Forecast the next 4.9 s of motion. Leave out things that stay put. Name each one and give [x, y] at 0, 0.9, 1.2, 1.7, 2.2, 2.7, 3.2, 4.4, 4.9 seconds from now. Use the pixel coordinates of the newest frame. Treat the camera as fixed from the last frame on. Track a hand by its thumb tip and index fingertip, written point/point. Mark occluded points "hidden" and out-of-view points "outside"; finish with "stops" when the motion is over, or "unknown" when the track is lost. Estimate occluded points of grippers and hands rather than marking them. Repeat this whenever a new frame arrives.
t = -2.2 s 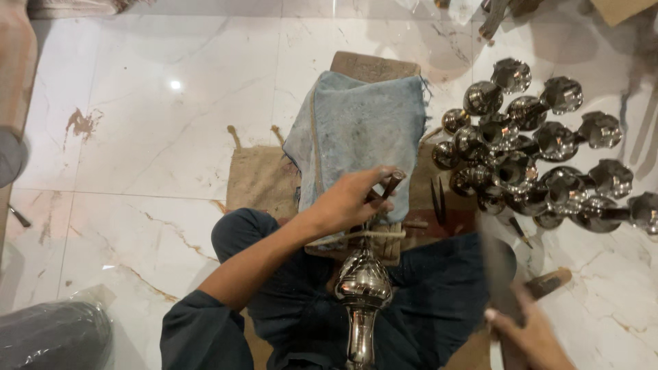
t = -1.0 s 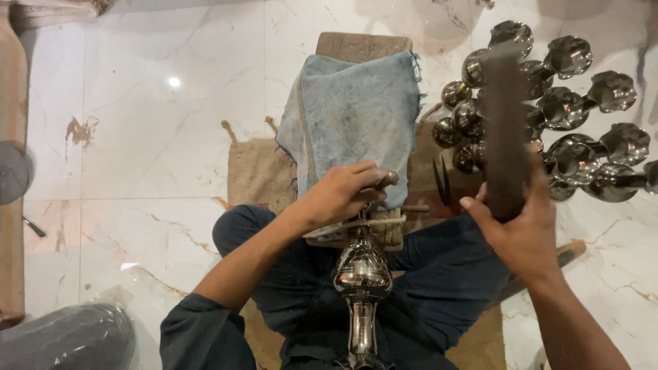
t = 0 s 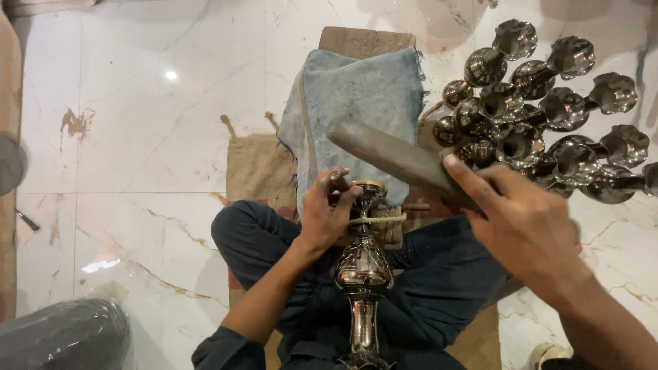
engraved metal vase: [363, 270] [365, 270] [362, 284] [361, 281] [361, 281] [361, 281] [361, 281] [361, 281] [370, 285]
flat wooden mallet stick: [422, 170] [437, 236] [415, 256] [446, 238] [443, 167] [498, 137] [437, 194] [393, 206] [418, 263]
small engraving chisel: [338, 187] [337, 175] [390, 185] [370, 180] [368, 184] [370, 189] [359, 204] [318, 175] [400, 191]
left hand: [358, 189]/[347, 173] [349, 184]/[348, 164] [376, 194]/[390, 178] [382, 196]/[379, 166] [377, 198]/[379, 179] [375, 203]/[380, 188] [373, 205]/[369, 195] [330, 192]/[333, 172] [381, 195]/[391, 187]
right hand: [463, 210]/[447, 163] [405, 282]/[403, 246] [397, 296]/[395, 270] [417, 270]/[435, 239] [467, 203]/[443, 152] [464, 202]/[486, 145] [483, 211]/[431, 173] [432, 228]/[406, 177] [407, 288]/[393, 263]

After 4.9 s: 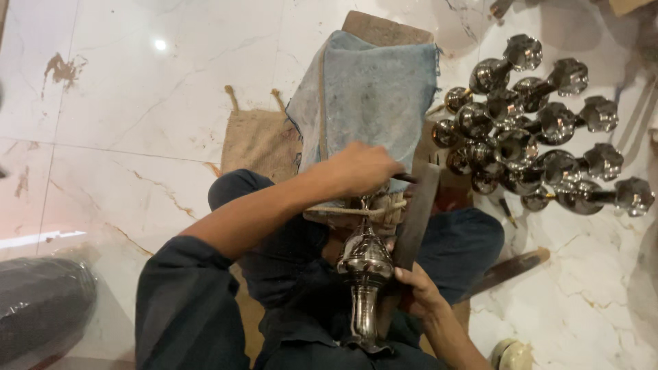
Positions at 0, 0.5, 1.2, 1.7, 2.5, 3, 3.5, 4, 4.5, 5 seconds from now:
engraved metal vase: [365, 260] [364, 268] stops
flat wooden mallet stick: [408, 247] [431, 253] [442, 185] [447, 192] [407, 180] [354, 117] [413, 199] [410, 255] [433, 246] [464, 111]
small engraving chisel: [401, 177] [384, 164] [373, 184] [375, 183] [358, 192] [327, 197] [336, 179] [396, 188] [367, 159] [337, 190]
left hand: [383, 178]/[393, 173] [389, 181]/[389, 159] [380, 200]/[379, 182] [381, 198]/[381, 179] [375, 204]/[363, 196] [346, 194]/[335, 184] [344, 184]/[342, 173] [383, 190]/[396, 184] [376, 172]/[371, 148] [355, 192]/[347, 177]
right hand: [397, 268]/[383, 246] [405, 266]/[408, 245] [458, 212]/[459, 164] [462, 223]/[450, 170] [449, 216]/[430, 157] [389, 164]/[388, 118] [414, 239]/[430, 200] [391, 280]/[379, 262] [405, 270]/[408, 242] [426, 183]/[451, 136]

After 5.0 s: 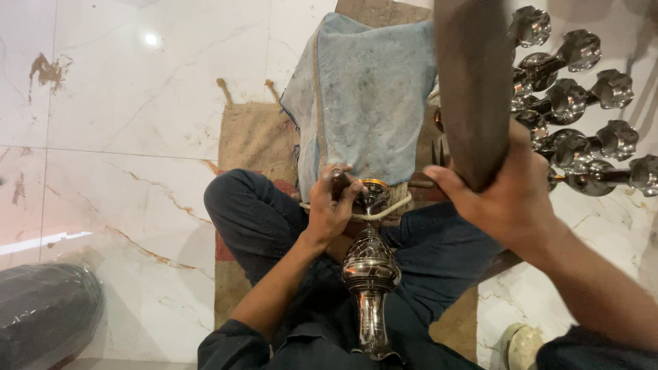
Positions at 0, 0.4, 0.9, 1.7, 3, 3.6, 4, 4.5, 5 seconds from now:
engraved metal vase: [371, 266] [371, 266] [371, 266] [371, 266] [371, 269] [405, 260] [535, 252] [488, 197] [426, 154]
flat wooden mallet stick: [475, 92] [418, 163] [464, 158] [515, 138] [413, 259] [416, 274] [418, 285] stops
small engraving chisel: [339, 183] [357, 178] [383, 177] [381, 175] [342, 213] [341, 189] [338, 177] hidden hidden
beige rope loop: [372, 217] [372, 217] [372, 217] [372, 217] [380, 213] [380, 192] [381, 179] [384, 212] [373, 226]
left hand: [359, 184]/[349, 168] [367, 190]/[362, 176] [384, 191]/[390, 171] [387, 192]/[391, 172] [347, 221]/[349, 213] [355, 188]/[347, 184] [356, 177]/[347, 175] [345, 229]/[358, 214] [344, 240]/[360, 224]
right hand: [435, 173]/[461, 120] [472, 185]/[438, 149] [461, 191]/[464, 147] [473, 193]/[495, 148] [385, 292]/[406, 267] [375, 281]/[396, 264] [542, 272]/[558, 252] [520, 208]/[514, 183] [471, 142]/[432, 140]

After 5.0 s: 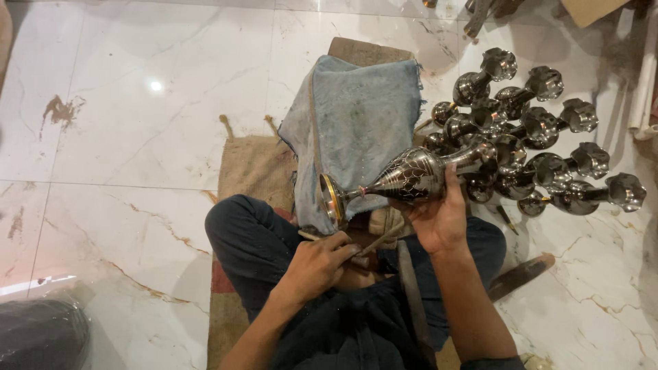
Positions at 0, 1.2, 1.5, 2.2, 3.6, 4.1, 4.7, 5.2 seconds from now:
engraved metal vase: [414, 175] [370, 139] [374, 141] [372, 147] stops
flat wooden mallet stick: [413, 298] [413, 298] [413, 298] [413, 298] [415, 300] [502, 233] [453, 124] [417, 131]
small engraving chisel: hidden hidden hidden hidden [336, 112] [371, 128] stops
beige rope loop: [368, 248] hidden hidden [369, 201] [360, 196] stops
left hand: [341, 264]/[356, 246] [349, 231]/[355, 219] [343, 222]/[349, 209] [346, 195]/[348, 187] [356, 129]/[344, 107] [386, 142]/[386, 118] [384, 147]/[378, 125] [381, 145]/[378, 127]
right hand: [455, 164]/[420, 164] [376, 235]/[388, 214] [388, 223]/[390, 210] [387, 204]/[386, 197] [412, 314]/[428, 283] [462, 271]/[494, 232] [461, 214]/[489, 155] [462, 227]/[454, 157]

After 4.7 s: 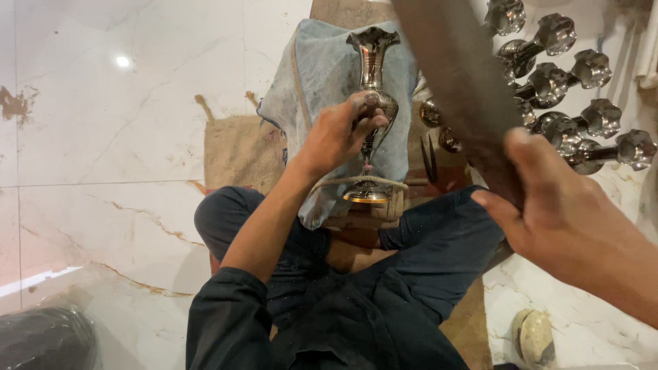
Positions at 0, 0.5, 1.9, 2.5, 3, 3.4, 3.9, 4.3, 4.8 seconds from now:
flat wooden mallet stick: [468, 92] [424, 104] [441, 140] [476, 158] [574, 170] [404, 107] [411, 123] [385, 121] [394, 121]
small engraving chisel: [367, 105] [367, 104] [366, 114] [393, 106] [352, 102] [347, 103] [348, 110] [346, 125] [347, 117]
left hand: [384, 121]/[375, 96] [380, 119]/[375, 99] [383, 123]/[379, 106] [395, 126]/[398, 108] [371, 104]/[358, 92] [367, 108]/[351, 95] [362, 112]/[349, 95] [361, 114]/[352, 101] [365, 113]/[355, 97]
right hand: [476, 194]/[509, 126] [477, 208]/[469, 131] [500, 244]/[491, 174] [491, 251]/[508, 180] [515, 230]/[608, 174] [465, 196]/[459, 122] [484, 212]/[440, 146] [475, 217]/[430, 154] [476, 216]/[438, 150]

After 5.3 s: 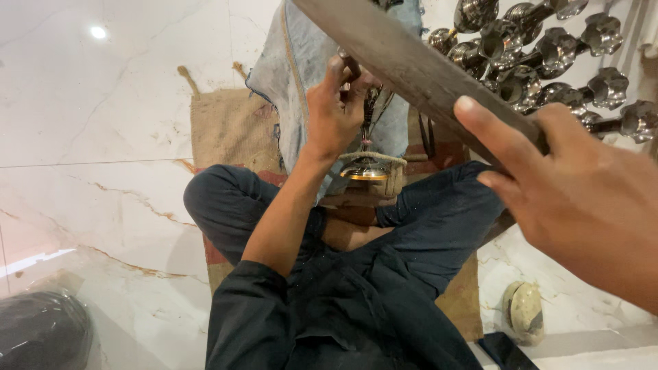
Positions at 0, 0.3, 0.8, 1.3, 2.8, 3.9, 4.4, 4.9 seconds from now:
flat wooden mallet stick: [427, 77] [425, 76] [499, 104] [547, 115] [550, 140] [539, 175] [467, 172] [489, 154]
small engraving chisel: [350, 67] [349, 72] [375, 63] [389, 81] [395, 84] [345, 23] [411, 94] [406, 96]
left hand: [368, 78]/[356, 59] [367, 75]/[357, 60] [388, 72]/[382, 47] [389, 103]/[399, 69] [385, 101]/[407, 71] [374, 44]/[370, 12] [395, 111]/[415, 85] [387, 110]/[400, 91]
right hand: [495, 190]/[474, 113] [494, 191]/[480, 104] [524, 203]/[547, 122] [515, 217]/[589, 142] [524, 232]/[579, 173] [487, 250]/[525, 220] [446, 231]/[460, 203] [454, 227]/[479, 197]

